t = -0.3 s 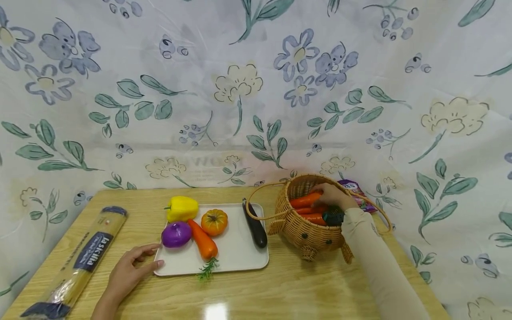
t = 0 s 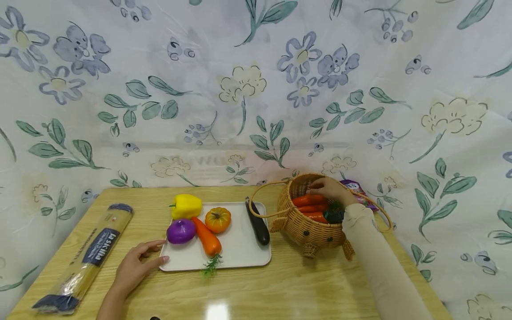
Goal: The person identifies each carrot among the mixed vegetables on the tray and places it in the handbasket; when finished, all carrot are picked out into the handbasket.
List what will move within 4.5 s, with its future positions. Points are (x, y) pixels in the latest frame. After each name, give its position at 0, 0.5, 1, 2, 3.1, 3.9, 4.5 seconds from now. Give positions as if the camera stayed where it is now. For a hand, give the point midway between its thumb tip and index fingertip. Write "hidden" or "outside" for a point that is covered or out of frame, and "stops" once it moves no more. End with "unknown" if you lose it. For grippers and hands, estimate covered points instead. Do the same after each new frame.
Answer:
orange carrot with green leaves: (207, 237) (207, 237) (207, 237) (206, 234) (215, 237) (231, 242) (240, 238)
right hand: (303, 190) (287, 183) (239, 210) (200, 242) (215, 244) (231, 245) (244, 238)

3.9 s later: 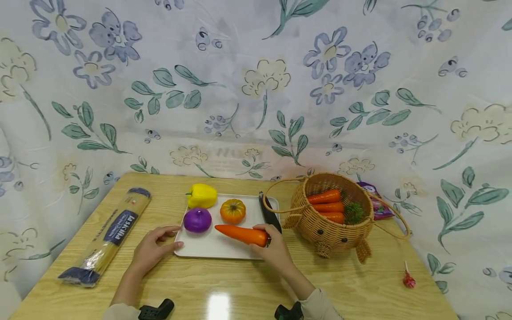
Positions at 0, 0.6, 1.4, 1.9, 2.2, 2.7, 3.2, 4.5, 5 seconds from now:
orange carrot with green leaves: (244, 235) (255, 232) (273, 223) (293, 211) (302, 204) (322, 192) (336, 186) (323, 199) hidden
right hand: (245, 238) (260, 232) (280, 221) (299, 209) (309, 202) (329, 191) (342, 185) (321, 196) unknown

